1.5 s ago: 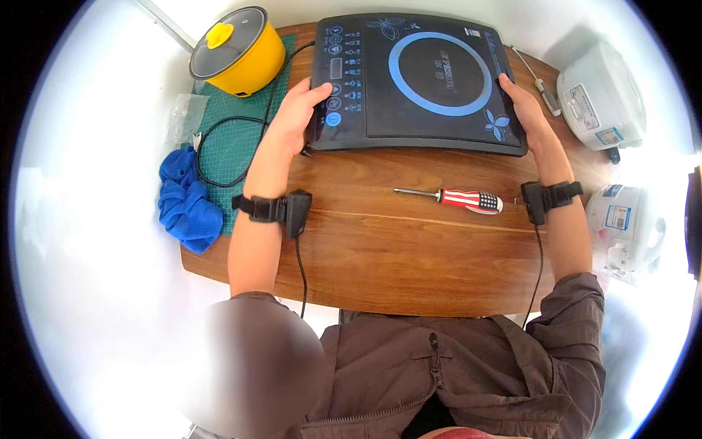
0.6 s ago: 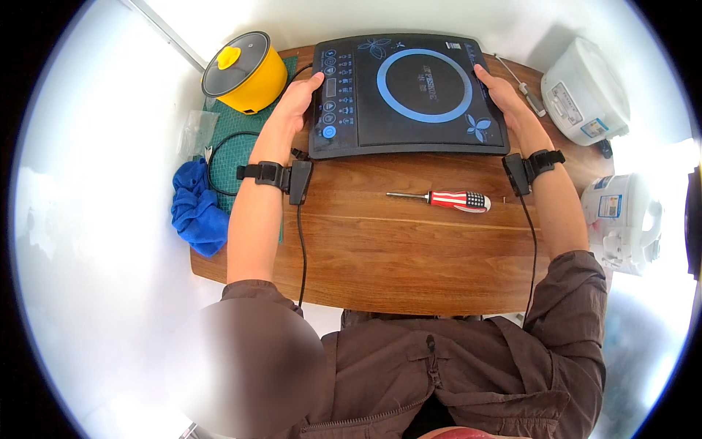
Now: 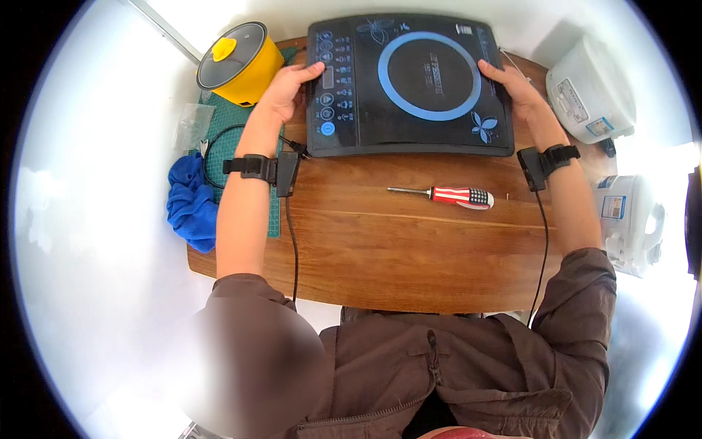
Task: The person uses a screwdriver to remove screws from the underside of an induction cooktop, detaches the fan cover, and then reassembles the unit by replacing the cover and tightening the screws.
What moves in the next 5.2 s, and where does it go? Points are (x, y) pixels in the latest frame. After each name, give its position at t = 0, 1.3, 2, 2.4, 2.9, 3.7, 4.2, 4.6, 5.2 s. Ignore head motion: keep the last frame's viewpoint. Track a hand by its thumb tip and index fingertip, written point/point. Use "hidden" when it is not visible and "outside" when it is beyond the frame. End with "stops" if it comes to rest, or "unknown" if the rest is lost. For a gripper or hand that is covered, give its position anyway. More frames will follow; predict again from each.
black induction cooktop: (408, 86) (425, 103) (413, 116) stops
black power cord: (228, 130) (228, 130) (228, 130) (228, 130) (237, 112) (244, 137) stops
left hand: (323, 62)/(328, 68) (328, 112)/(323, 71) (305, 130)/(311, 85) (302, 150)/(303, 106) (293, 164)/(277, 144) (351, 178)/(332, 115) (347, 179)/(331, 117) (407, 159)/(415, 105) (426, 128)/(430, 94)
right hand: (482, 63)/(475, 75) (515, 115)/(514, 91) (502, 123)/(480, 108) (503, 122)/(483, 107) (503, 119)/(485, 106) (507, 124)/(477, 110) (505, 137)/(471, 114) (501, 136)/(471, 114) (510, 140)/(504, 124)

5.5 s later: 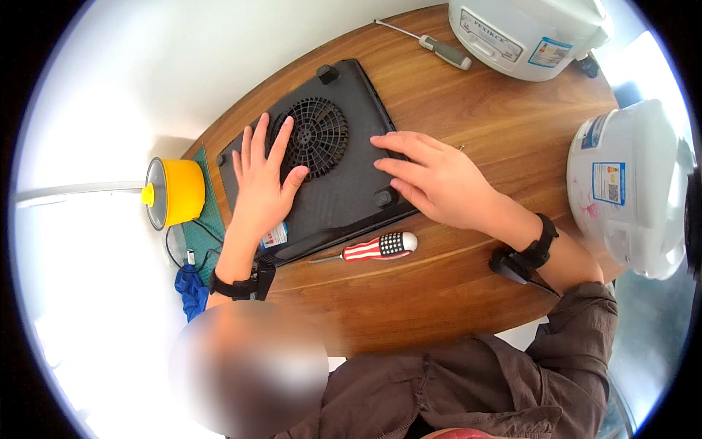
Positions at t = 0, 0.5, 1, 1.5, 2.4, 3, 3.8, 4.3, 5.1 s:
right hand: (397, 184)/(388, 167) (401, 186)/(390, 168) (405, 184)/(390, 167) (436, 135)/(400, 105) (318, 167)/(295, 106) (329, 169)/(298, 110) (333, 146)/(298, 105) (332, 144)/(297, 103) (321, 159)/(293, 104)

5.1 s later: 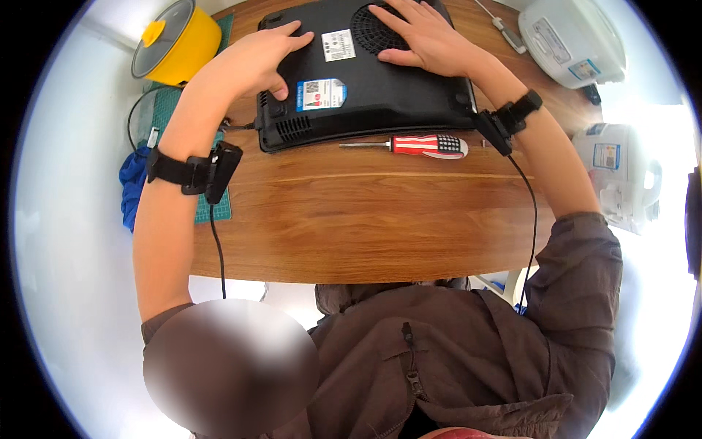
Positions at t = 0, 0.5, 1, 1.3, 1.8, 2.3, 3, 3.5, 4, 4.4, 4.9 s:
stars-and-stripes screwdriver: (411, 145) (411, 145) (411, 145) (411, 145) (411, 145) (411, 145) (416, 160) (587, 92) (552, 72) (539, 74) (538, 42)
small silver screw: (483, 144) (483, 144) (483, 144) (483, 144) (483, 144) (483, 144) (483, 144) (483, 144) (491, 106) (498, 68) (502, 13)
left hand: (268, 88)/(309, 31) (279, 90)/(314, 34) (270, 107)/(276, 66) (272, 122)/(270, 73) (276, 125)/(291, 78) (255, 127)/(276, 78) (436, 111)/(458, 95) (485, 94)/(492, 85) (474, 160)/(476, 156) (503, 145)/(505, 142) (489, 10)/(488, 10)
right hand: (383, 58)/(379, 5) (384, 56)/(378, 6) (394, 70)/(376, 10) (400, 70)/(381, 10) (398, 77)/(383, 11) (400, 59)/(388, 7) (448, 177)/(449, 157) (605, 119)/(579, 91) (570, 95)/(552, 81) (562, 100)/(544, 83) (573, 76)/(552, 53)

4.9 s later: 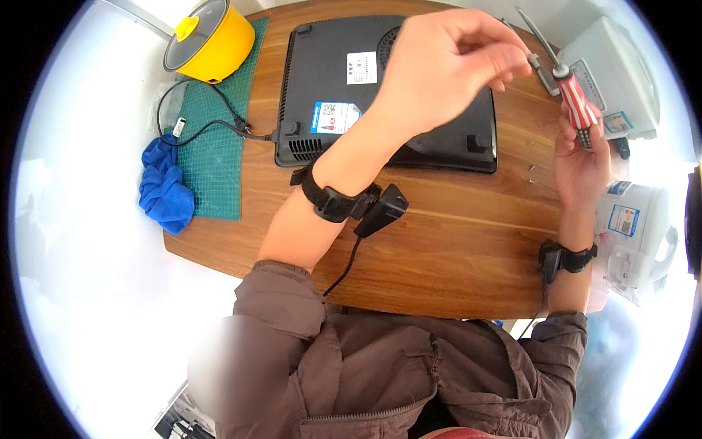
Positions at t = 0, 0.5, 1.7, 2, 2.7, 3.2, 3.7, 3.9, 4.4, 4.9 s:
stars-and-stripes screwdriver: (568, 88) (579, 91) (597, 100) (625, 151) (562, 140) (559, 148) (560, 156) (560, 159) (555, 154) (548, 152)
small silver screw: (531, 57) (472, 18) (507, 68) (519, 137) hidden hidden hidden hidden hidden hidden
left hand: (515, 55)/(516, 53) (458, 10)/(474, 15) (503, 69)/(505, 64) (510, 139)/(513, 130) (490, 156)/(493, 148) (489, 157)/(496, 151) (486, 160)/(498, 156) (482, 161)/(495, 158) (478, 167)/(499, 158) (493, 168)/(499, 162)
right hand: (599, 129)/(581, 100) (622, 145)/(613, 104) (643, 131)/(644, 103) unknown

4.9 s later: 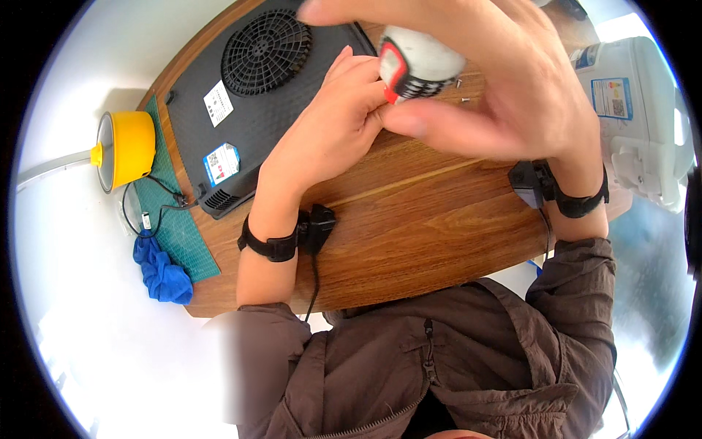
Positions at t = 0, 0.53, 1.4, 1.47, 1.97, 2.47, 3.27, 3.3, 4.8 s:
stars-and-stripes screwdriver: (411, 68) (366, 42) (394, 69) (382, 82) (383, 51) (399, 70) (391, 74) (387, 74) (409, 46)
left hand: (399, 114)/(404, 103) (372, 123)/(396, 93) (376, 119)/(403, 83) (373, 122)/(400, 83) (374, 116)/(408, 84) (374, 121)/(408, 88) (373, 119)/(407, 90) (373, 118)/(407, 89) (369, 114)/(376, 75)
right hand: (394, 70)/(389, 6) (378, 75)/(355, 6) (393, 117)/(339, 41) (381, 124)/(325, 47) (345, 93)/(290, 4) (357, 84)/(306, 5) (374, 95)/(333, 10) (372, 92)/(332, 8) (381, 70)/outside

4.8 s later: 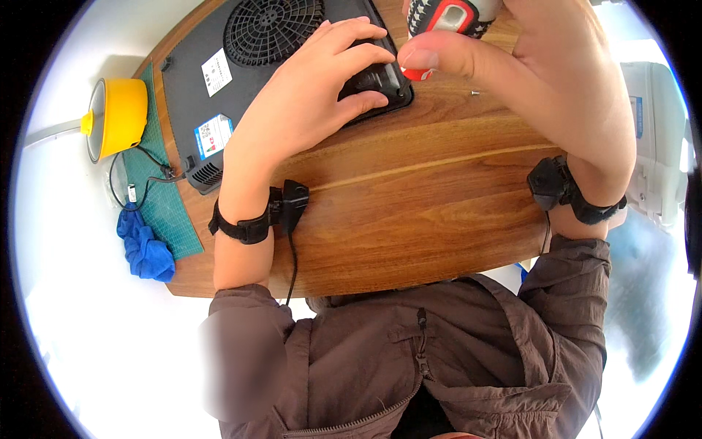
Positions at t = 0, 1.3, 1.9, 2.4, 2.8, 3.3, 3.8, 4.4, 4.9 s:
stars-and-stripes screwdriver: (437, 27) (433, 32) (433, 34) (419, 33) (431, 34) (445, 36) (443, 63) (453, 75) (453, 76)
left hand: (374, 97)/(386, 58) (379, 94)/(368, 68) (376, 97)/(366, 70) (377, 96)/(368, 68) (376, 93)/(362, 68) (374, 91)/(356, 70) (369, 81)/(355, 56) (362, 78)/(344, 55) (366, 82)/(351, 60)
right hand: (403, 48)/outside (401, 59)/outside (392, 62)/outside (393, 60)/outside (413, 50)/outside (420, 32)/outside (514, 64)/(525, 37) (536, 86)/(546, 66) (542, 88)/(551, 71)

